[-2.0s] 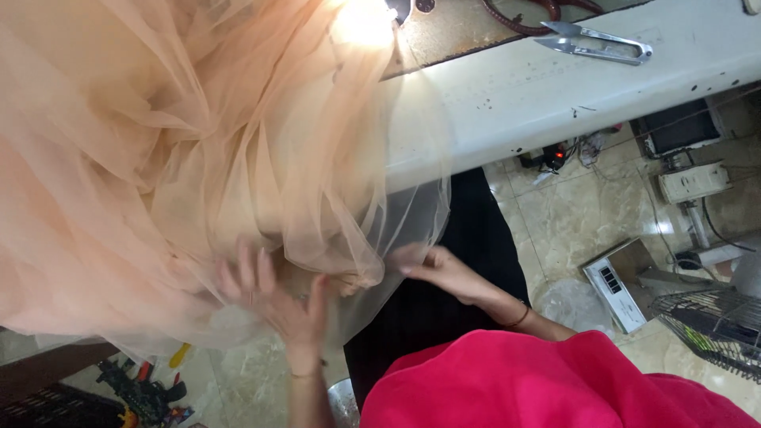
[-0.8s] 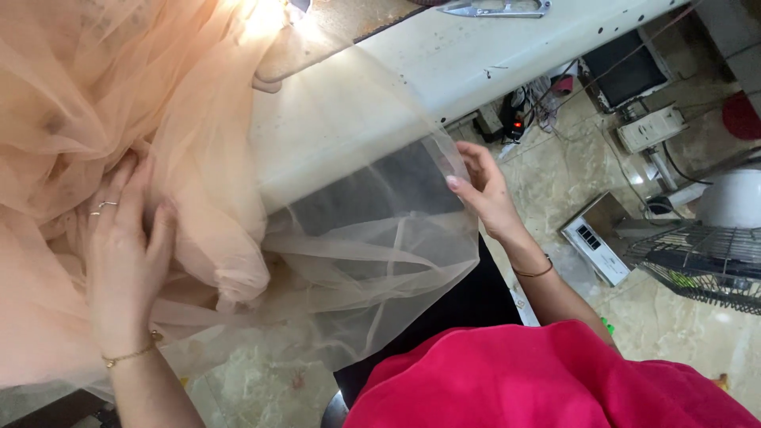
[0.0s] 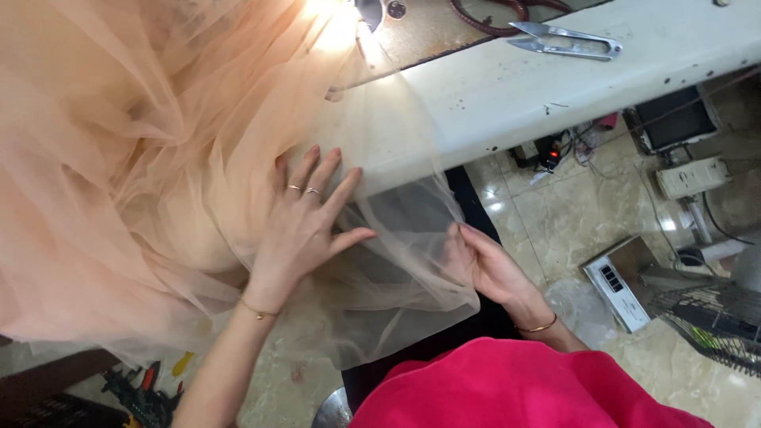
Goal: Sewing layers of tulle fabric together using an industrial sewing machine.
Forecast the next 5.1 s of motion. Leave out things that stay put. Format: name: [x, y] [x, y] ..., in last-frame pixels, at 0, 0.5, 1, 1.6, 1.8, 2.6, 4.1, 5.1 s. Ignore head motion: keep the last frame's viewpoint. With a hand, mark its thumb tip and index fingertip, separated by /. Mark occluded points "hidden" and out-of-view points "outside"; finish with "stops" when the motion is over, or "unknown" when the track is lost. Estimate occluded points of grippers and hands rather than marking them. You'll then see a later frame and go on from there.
peach tulle fabric: [190, 160] [191, 152] [187, 158] [246, 176] [267, 187] [251, 203] [223, 217] [205, 219]
left hand: [373, 231]/[355, 169] [332, 252]/[293, 245] [290, 301]/[271, 292] [368, 298]/[369, 295] [368, 282]/[369, 271] [344, 219]/[342, 226] [356, 312]/[359, 308] [331, 290]/[327, 281]
right hand: [469, 228]/[453, 228] [481, 210]/[495, 182] [382, 239]/[358, 209] [469, 274]/[466, 250] [488, 257]/[500, 220] [443, 300]/[435, 274] [452, 314]/[453, 310] [348, 315]/[316, 264]

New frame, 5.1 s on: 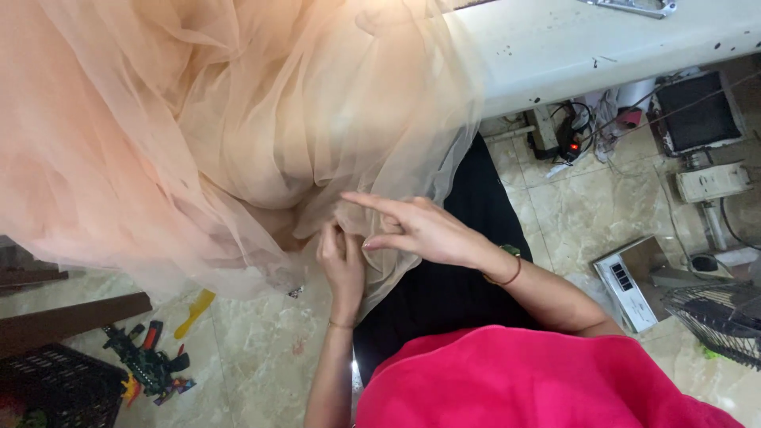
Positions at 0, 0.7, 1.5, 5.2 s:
peach tulle fabric: [238, 131] [234, 140] [247, 139] [198, 139]
left hand: [350, 230]/[346, 221] [351, 239]/[352, 240] [400, 218]/[399, 218] unknown
right hand: [370, 244]/[344, 189] [423, 166]/[423, 164] [442, 210]/[424, 192] [403, 195]/[394, 160]

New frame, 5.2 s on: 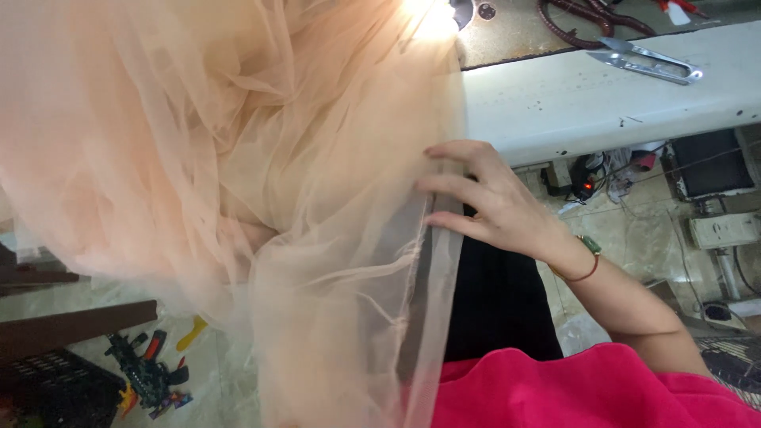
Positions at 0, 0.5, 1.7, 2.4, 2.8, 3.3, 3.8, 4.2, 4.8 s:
peach tulle fabric: [238, 166] [260, 128] [245, 24] [247, 32] [248, 49] [243, 64] [255, 47] [255, 63] [254, 57]
right hand: [428, 223]/[421, 190] [481, 184]/[475, 156] [462, 144]/[461, 99] [473, 136]/[463, 90] [479, 123]/[469, 73] [461, 9]/outside outside [497, 102]/[480, 70] [493, 113]/[490, 86]

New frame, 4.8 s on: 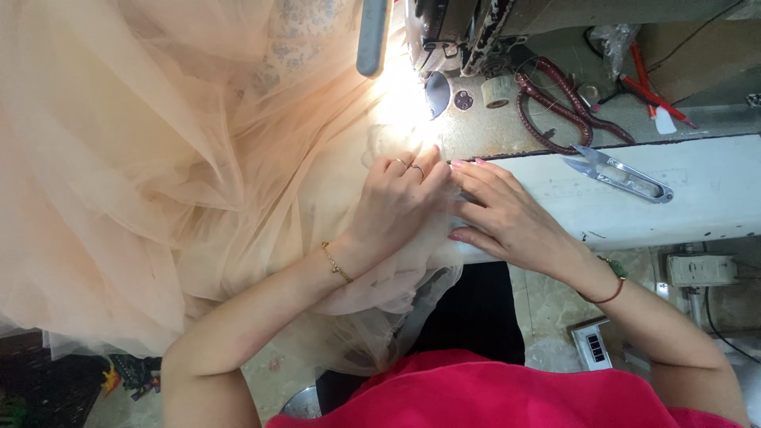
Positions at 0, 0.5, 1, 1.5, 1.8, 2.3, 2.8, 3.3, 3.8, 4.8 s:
peach tulle fabric: [208, 181] [210, 165] [216, 152] [216, 148] [215, 144] [216, 146] [217, 148] [216, 146] [208, 152] [189, 168]
left hand: [433, 187]/[435, 171] [435, 182]/[438, 171] [436, 178]/[441, 166] [442, 179]/[447, 166] [443, 182]/[449, 168] [444, 182]/[452, 169] [445, 184]/[453, 171] [449, 192]/[452, 173] [415, 172]/[415, 157] [385, 152]/[382, 154]
right hand: [455, 240]/[456, 210] [464, 147]/[446, 125] [460, 141]/[445, 123] [468, 147]/[453, 138] [469, 137]/[449, 119] [462, 132]/[445, 108] [465, 136]/[450, 114] [470, 136]/[452, 123] [445, 224]/[457, 205] [428, 249]/[425, 194]

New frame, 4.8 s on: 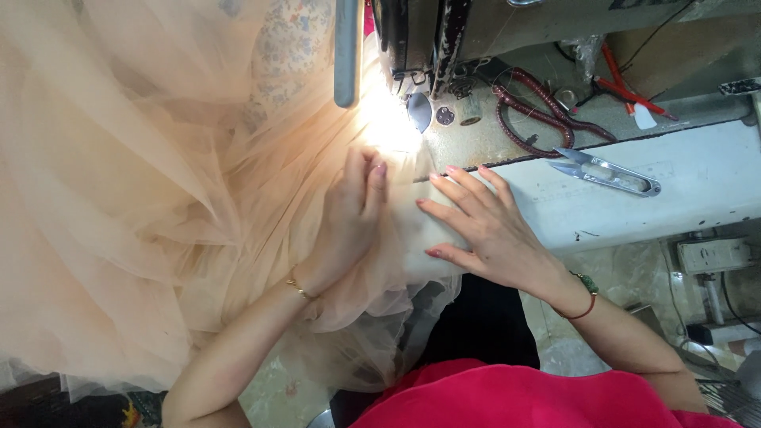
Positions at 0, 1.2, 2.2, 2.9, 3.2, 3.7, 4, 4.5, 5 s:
peach tulle fabric: [196, 202] [202, 195] [209, 190] [211, 192] stops
left hand: [380, 167]/[378, 169] [418, 188]/[418, 168] [422, 177]/[426, 161] [429, 190]/[437, 170] [429, 191]/[437, 170] [429, 183]/[431, 178] [431, 193]/[432, 184] [439, 201]/[440, 190] [445, 219]/[447, 202]
right hand: [432, 255]/[423, 202] [430, 262]/[431, 212] [434, 258]/[431, 200] [432, 258]/[440, 210] [432, 259]/[439, 208] [433, 258]/[435, 205] [432, 259]/[438, 207] [432, 257]/[438, 206] [439, 255]/[442, 213]

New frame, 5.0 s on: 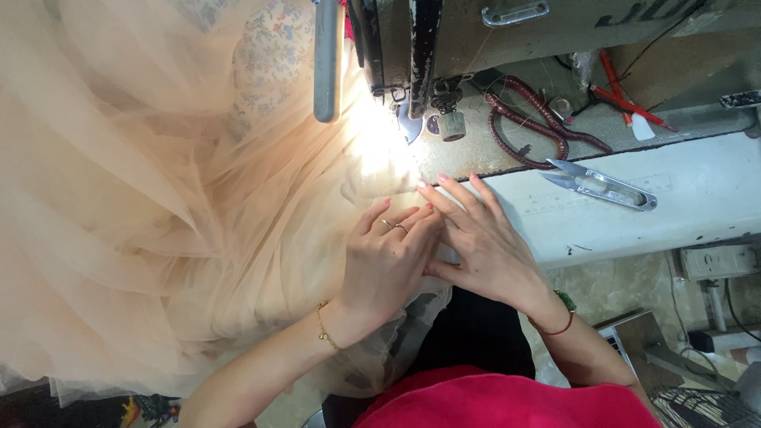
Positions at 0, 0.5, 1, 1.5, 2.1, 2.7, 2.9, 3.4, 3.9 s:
peach tulle fabric: [190, 212] [190, 213] [190, 216] [190, 215] [191, 212] [187, 205] [190, 197] [186, 187] [187, 186]
left hand: [430, 236]/[432, 218] [434, 230]/[416, 186] [442, 235]/[404, 168] [431, 212]/[395, 145] [428, 221]/[412, 164] [406, 218]/[403, 170] [404, 213]/[403, 166] [403, 201]/[401, 156] [401, 191]/[402, 149]
right hand: [424, 271]/[428, 228] [418, 271]/[422, 226] [417, 273]/[419, 225] [419, 273]/[422, 227] [420, 271]/[422, 227] [421, 178]/[406, 151] [421, 178]/[407, 149] [425, 175]/[412, 136] [426, 178]/[415, 131]

